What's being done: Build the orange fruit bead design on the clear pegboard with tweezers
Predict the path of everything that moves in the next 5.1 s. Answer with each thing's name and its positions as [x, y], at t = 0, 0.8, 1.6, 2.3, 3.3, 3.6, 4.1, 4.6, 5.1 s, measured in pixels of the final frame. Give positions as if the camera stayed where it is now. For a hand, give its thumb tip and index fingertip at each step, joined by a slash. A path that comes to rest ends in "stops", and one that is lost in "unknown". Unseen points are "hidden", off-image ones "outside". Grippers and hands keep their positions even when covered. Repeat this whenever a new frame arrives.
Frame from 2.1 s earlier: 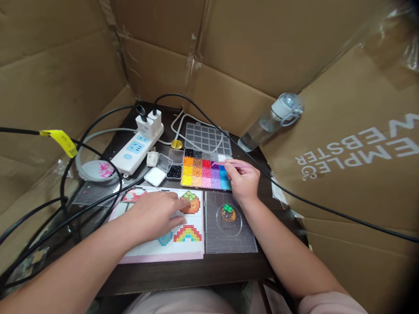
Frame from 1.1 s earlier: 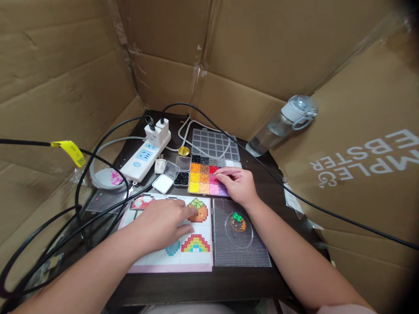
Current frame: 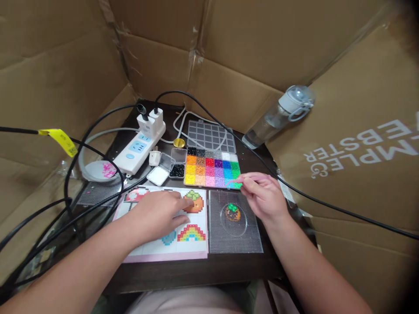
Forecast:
pink tweezers: [246, 179] [256, 223] [269, 212] [224, 164] [223, 166] [223, 166] [242, 174] [261, 219] [259, 223]
right hand: [242, 178]/[241, 179] [251, 220]/[247, 221] [262, 208]/[257, 208] [216, 165]/[214, 166] [215, 166]/[212, 167] [214, 166]/[211, 167] [234, 174]/[231, 174] [254, 217]/[249, 218] [251, 219]/[246, 220]

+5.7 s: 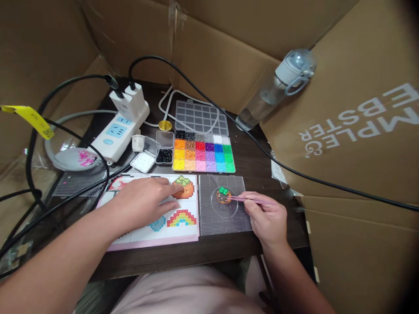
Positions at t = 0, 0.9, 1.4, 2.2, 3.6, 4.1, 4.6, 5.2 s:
pink tweezers: [251, 200] [231, 150] [211, 151] [209, 151] [252, 203] [251, 204] [250, 203] [262, 196]
right hand: [244, 200]/[239, 199] [224, 150]/[219, 153] [203, 151]/[200, 152] [199, 151]/[197, 154] [244, 200]/[240, 201] [241, 201]/[237, 201] [243, 201]/[240, 200] [260, 196]/[257, 193]

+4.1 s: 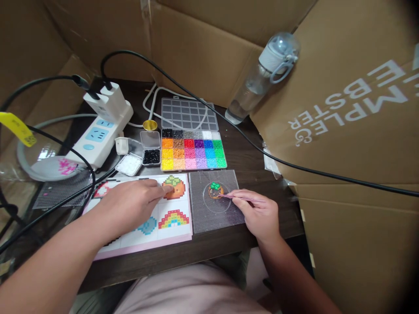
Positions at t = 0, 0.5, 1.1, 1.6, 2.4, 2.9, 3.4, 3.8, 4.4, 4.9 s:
pink tweezers: [242, 198] [242, 197] [252, 189] [243, 168] [201, 146] stops
right hand: [233, 196]/[229, 196] [235, 196]/[231, 195] [251, 189]/[248, 187] [237, 168]/[233, 168] [191, 150]/[188, 150] [188, 150]/[186, 150] stops

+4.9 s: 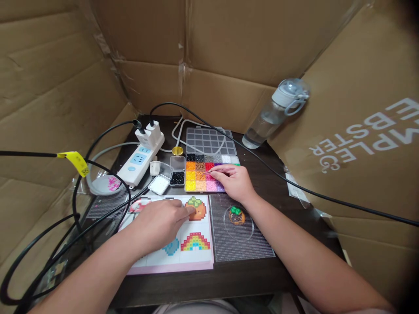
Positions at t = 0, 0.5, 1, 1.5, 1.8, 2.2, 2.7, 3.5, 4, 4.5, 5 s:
pink tweezers: [220, 171] [219, 171] [220, 171] [236, 173] [254, 192] [269, 214] [265, 222] [265, 225] [280, 211] [258, 162] [232, 166]
right hand: [210, 172]/[209, 173] [210, 172]/[208, 174] [210, 172]/[209, 173] [225, 173]/[223, 174] [244, 189]/[242, 189] [266, 213]/[262, 214] [257, 220]/[255, 219] [256, 223]/[254, 223] [280, 211]/[277, 213] [258, 160]/[257, 166] [229, 164]/[228, 167]

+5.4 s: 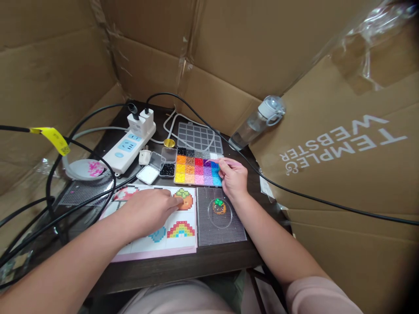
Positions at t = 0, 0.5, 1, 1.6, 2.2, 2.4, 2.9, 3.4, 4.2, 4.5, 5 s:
pink tweezers: [221, 162] [249, 191] [243, 196] [244, 195] [243, 196] [243, 196] [244, 194] [247, 186] [232, 177] stops
right hand: [219, 159]/[218, 162] [244, 190]/[243, 189] [239, 195]/[237, 195] [240, 193]/[237, 195] [238, 195]/[236, 196] [238, 194]/[236, 196] [239, 194]/[236, 195] [240, 183]/[237, 185] [226, 175]/[223, 175] stops

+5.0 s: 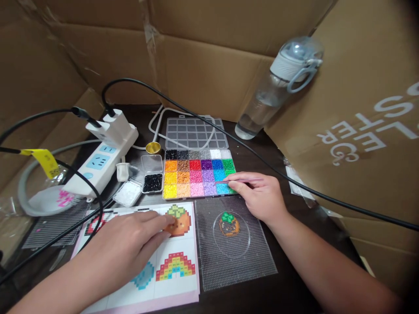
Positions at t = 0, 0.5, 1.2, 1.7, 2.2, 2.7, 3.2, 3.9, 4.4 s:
pink tweezers: [238, 181] [238, 181] [247, 176] [246, 193] [238, 209] [236, 209] [236, 207] [235, 203] [236, 202]
right hand: [229, 181]/[226, 182] [228, 181]/[225, 182] [236, 176]/[233, 176] [236, 191]/[233, 195] [231, 208]/[221, 212] [228, 208]/[220, 211] [227, 205]/[218, 208] stops

